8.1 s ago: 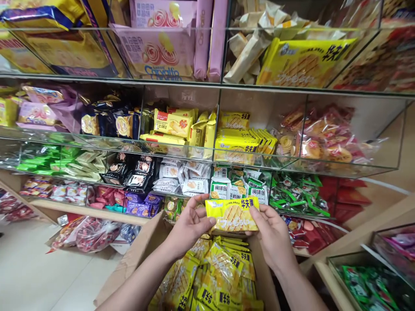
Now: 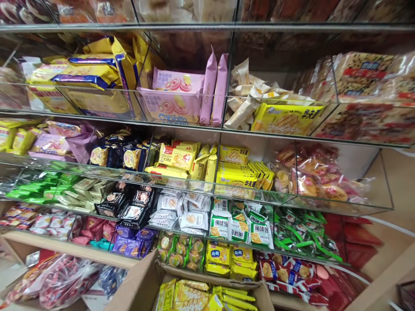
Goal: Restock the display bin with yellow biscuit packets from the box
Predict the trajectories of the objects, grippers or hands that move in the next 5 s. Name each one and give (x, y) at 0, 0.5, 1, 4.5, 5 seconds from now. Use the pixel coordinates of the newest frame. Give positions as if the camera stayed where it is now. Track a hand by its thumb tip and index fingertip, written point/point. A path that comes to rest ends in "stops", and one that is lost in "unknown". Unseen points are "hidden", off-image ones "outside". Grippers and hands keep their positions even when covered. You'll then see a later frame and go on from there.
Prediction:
yellow biscuit packet: hidden hidden (227, 273) (235, 157) (235, 157)
right hand: (227, 273)/(226, 262) (229, 267)/(228, 256) (247, 271)/(241, 277) unknown

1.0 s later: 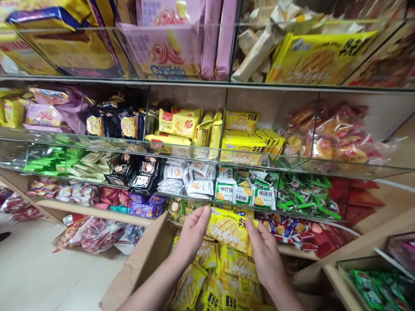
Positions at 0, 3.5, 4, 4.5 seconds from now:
yellow biscuit packet: (229, 229) (240, 123) stops

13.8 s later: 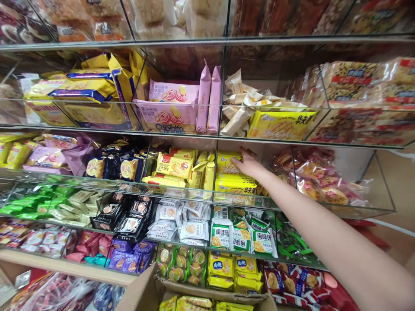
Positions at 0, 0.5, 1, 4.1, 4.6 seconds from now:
yellow biscuit packet: hidden (208, 304) (236, 264) (234, 164) (234, 164)
right hand: (233, 157)/(238, 147) (216, 292)/(223, 261) (259, 235)/(254, 246) outside/(201, 298) unknown

